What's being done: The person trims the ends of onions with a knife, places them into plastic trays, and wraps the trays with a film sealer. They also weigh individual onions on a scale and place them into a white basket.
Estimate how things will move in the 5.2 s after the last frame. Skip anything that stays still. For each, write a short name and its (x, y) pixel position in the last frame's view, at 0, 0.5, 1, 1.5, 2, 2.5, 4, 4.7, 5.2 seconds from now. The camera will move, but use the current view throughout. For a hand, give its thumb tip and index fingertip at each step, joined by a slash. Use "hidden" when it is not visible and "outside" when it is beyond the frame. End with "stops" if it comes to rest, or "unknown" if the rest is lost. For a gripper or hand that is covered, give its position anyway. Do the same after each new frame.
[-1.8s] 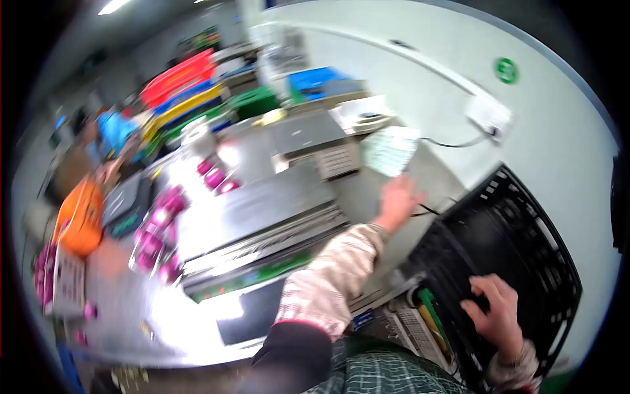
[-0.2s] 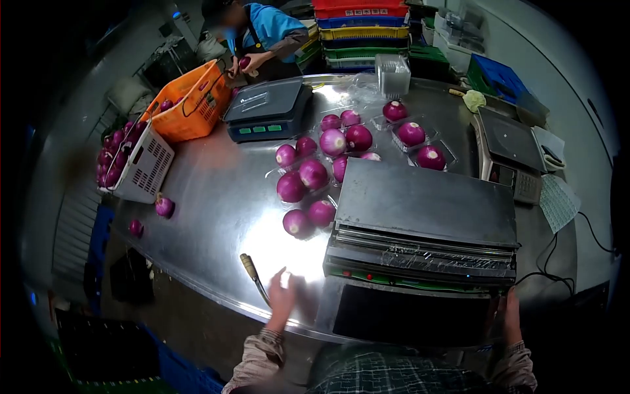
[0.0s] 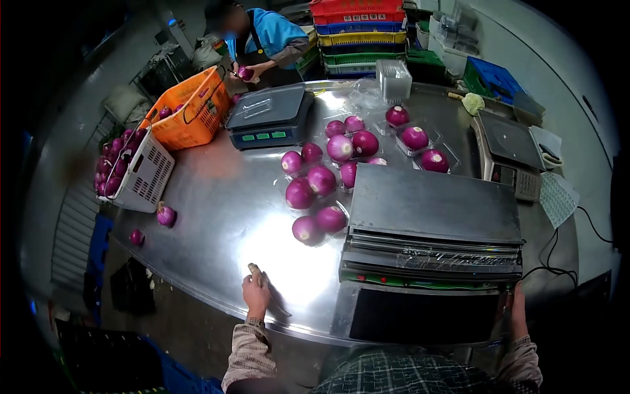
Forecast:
curved knife with wooden handle: (264, 286) (282, 315) stops
large pale purple onion: (340, 148) (340, 148) (340, 148) (340, 148) (340, 148) (341, 150) (407, 196) stops
large dark red onion: (365, 144) (365, 144) (365, 144) (365, 144) (365, 144) (364, 148) (440, 198) stops
clear plastic tray: (352, 150) (352, 150) (352, 150) (352, 150) (355, 150) (351, 152) (420, 198) stops
red onion with pale cut end: (434, 162) (434, 162) (434, 162) (434, 162) (434, 162) (434, 162) (438, 162) (451, 144) (451, 144)
clear plastic tray: (440, 163) (440, 163) (440, 163) (450, 156) (443, 139) (443, 139) (436, 163) (451, 148) (451, 148)
purple onion with pale cut end: (414, 138) (414, 138) (414, 138) (414, 138) (414, 138) (414, 138) (414, 138) (412, 131) (430, 125)
clear plastic tray: (416, 142) (416, 142) (416, 142) (416, 142) (420, 143) (419, 143) (419, 143) (415, 133) (431, 128)
left hand: (263, 280)/(259, 272) (286, 262)/(279, 248) (388, 206)/outside (365, 156)/(360, 146) (338, 149)/(329, 140) (322, 141)/(321, 132) (390, 174)/(389, 166) stops
right hand: (520, 281)/(514, 300) (537, 279)/(558, 219) (558, 200)/(568, 108) (459, 164)/(462, 164) (410, 146)/(411, 145) (378, 143)/(377, 147) (432, 166)/(448, 154) (418, 147)/(408, 136) (394, 137)/(390, 126)

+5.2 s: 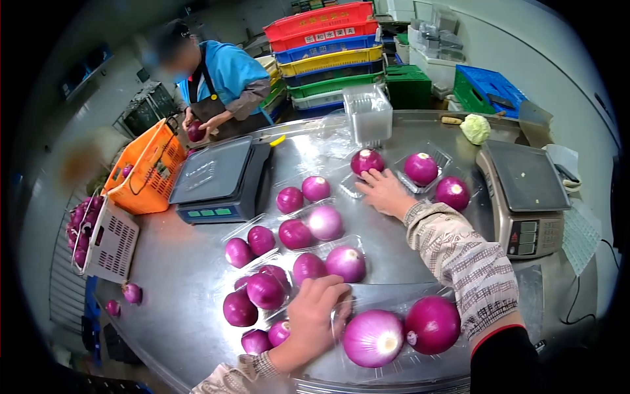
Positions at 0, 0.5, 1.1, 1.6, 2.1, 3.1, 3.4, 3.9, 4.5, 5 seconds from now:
large pale purple onion: (373, 338) (368, 336) (411, 376) (414, 370) (407, 378) (457, 379) (456, 381) (450, 387) outside (159, 391)
large dark red onion: (432, 325) (429, 326) (461, 370) (459, 373) (453, 367) (493, 353) (493, 356) (488, 374) (449, 343) outside
clear plastic tray: (401, 331) (397, 331) (433, 377) (433, 378) (432, 370) (470, 370) (473, 375) (478, 378) (460, 343) outside
left hand: (348, 303)/(347, 289) (343, 298)/(344, 290) (357, 354)/(375, 344) (414, 385)/(416, 340) (407, 387)/(402, 339) (456, 388)/(470, 362) (454, 389)/(461, 365) outside/(441, 370) outside outside/(151, 381)
right hand: (370, 197)/(362, 183) (399, 219)/(393, 206) (446, 390)/(468, 348) (444, 391)/(462, 351) (448, 383)/(459, 354) (475, 375)/(490, 347) (477, 377)/(478, 368) (479, 378)/(513, 336) (499, 322)/(501, 300) outside/(388, 388)

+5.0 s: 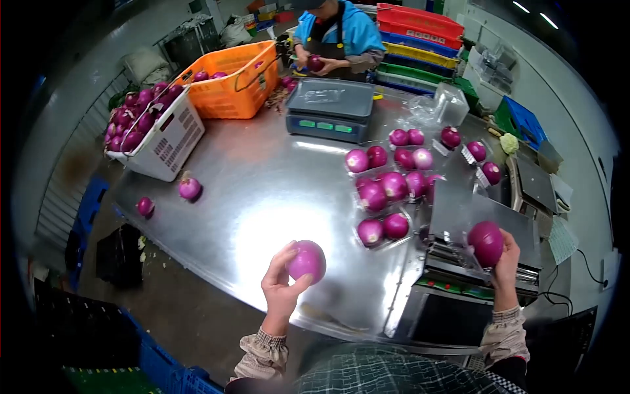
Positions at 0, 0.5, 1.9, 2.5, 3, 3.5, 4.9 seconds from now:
curved knife with wooden handle: (328, 319) (328, 319) (286, 304) (265, 284) (239, 264) (231, 264) (238, 274)
large pale purple onion: (305, 262) (248, 293) (212, 267) (205, 249) (208, 259) (215, 280) (212, 285)
large dark red onion: (485, 243) (333, 269) (321, 263) stops
clear plastic tray: (481, 247) (338, 269) (321, 259) stops
left hand: (313, 277)/(296, 251) (256, 302)/(238, 284) (189, 256)/(218, 248) (189, 233)/(218, 239) (192, 250)/(217, 245) (197, 263)/(226, 263) (199, 269)/(230, 275)
right hand: (493, 238)/(495, 228) (351, 266)/(356, 257) (295, 312)/(302, 301) (267, 285)/(266, 281) (237, 267)/(235, 269) (230, 267)/(236, 268) (221, 287)/(239, 273)

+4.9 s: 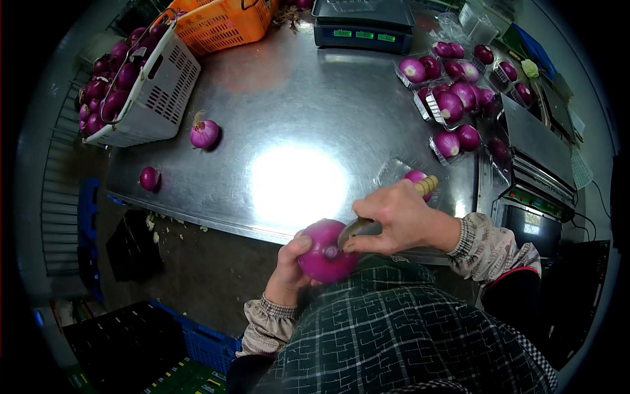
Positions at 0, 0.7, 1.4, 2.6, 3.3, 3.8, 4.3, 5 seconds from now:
curved knife with wooden handle: (366, 222) (369, 231) (362, 220) (372, 242) (349, 249) (346, 194) (344, 239) (343, 236)
large pale purple onion: (327, 251) (322, 240) (326, 249) (318, 232) (291, 208) (304, 206) (289, 197) (295, 192)
left hand: (305, 235)/(341, 226) (300, 224)/(335, 217) (307, 227)/(340, 219) (295, 217)/(329, 213) (272, 197)/(296, 192) (293, 210)/(303, 187) (276, 191)/(289, 182) (276, 184)/(297, 178)
right hand: (350, 250)/(366, 220) (351, 255)/(370, 228) (347, 251)/(367, 218) (351, 260)/(370, 234) (334, 266)/(361, 242) (325, 222)/(353, 201) (326, 265)/(355, 239) (335, 260)/(356, 231)

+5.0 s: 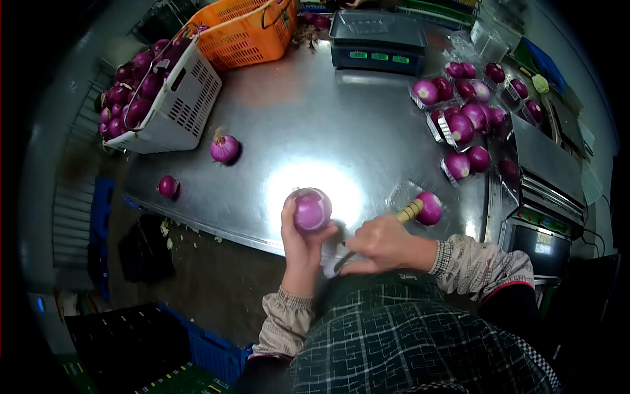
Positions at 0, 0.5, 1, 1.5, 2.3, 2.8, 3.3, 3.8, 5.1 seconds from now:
curved knife with wooden handle: (352, 253) (368, 207) (358, 212) (351, 240) (356, 214) (355, 198) (352, 202) (346, 246) (353, 190)
large pale purple onion: (309, 210) (332, 228) (316, 207) (306, 202) (315, 206) (317, 210) (310, 204) (305, 200) (315, 205)
left hand: (292, 202)/(312, 196) (308, 215)/(338, 208) (284, 204)/(312, 191) (282, 201)/(305, 191) (282, 208)/(307, 188) (283, 205)/(316, 185) (274, 206)/(310, 186) (278, 203)/(307, 186) (299, 198)/(312, 181)
right hand: (344, 275)/(365, 249) (352, 239)/(370, 210) (345, 248)/(363, 219) (339, 256)/(355, 229) (330, 240)/(362, 220) (335, 229)/(362, 200) (331, 238)/(354, 206) (326, 256)/(361, 236) (334, 225)/(360, 194)

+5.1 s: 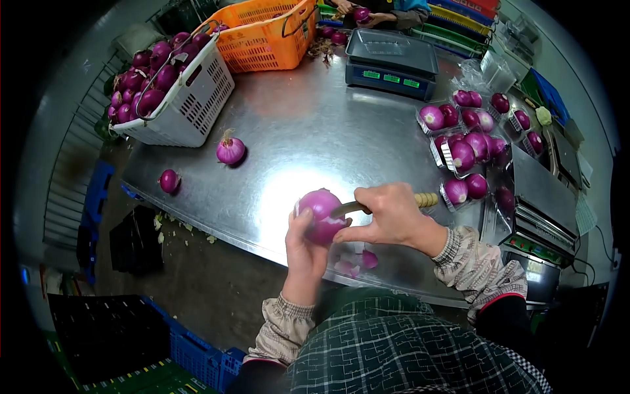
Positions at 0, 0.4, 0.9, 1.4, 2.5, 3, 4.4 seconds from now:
curved knife with wooden handle: (358, 206) (350, 252) (360, 211) (361, 227) (357, 240) (357, 216) (362, 254)
large pale purple onion: (321, 217) (308, 206) (327, 215) (307, 196) (316, 200) (324, 210) (338, 221)
large dark red onion: (426, 229) (426, 229) (426, 229) (426, 229) (426, 229) (426, 229) (436, 218)
left hand: (308, 209)/(319, 193) (291, 197)/(308, 190) (305, 205)/(329, 193) (275, 196)/(312, 186) (302, 197)/(318, 185) (305, 196)/(324, 187) (352, 230)/(333, 202)
right hand: (338, 237)/(364, 210) (340, 270)/(357, 242) (340, 241)/(368, 215) (354, 254)/(368, 225) (344, 264)/(365, 238) (338, 243)/(365, 221) (400, 239)/(407, 222)

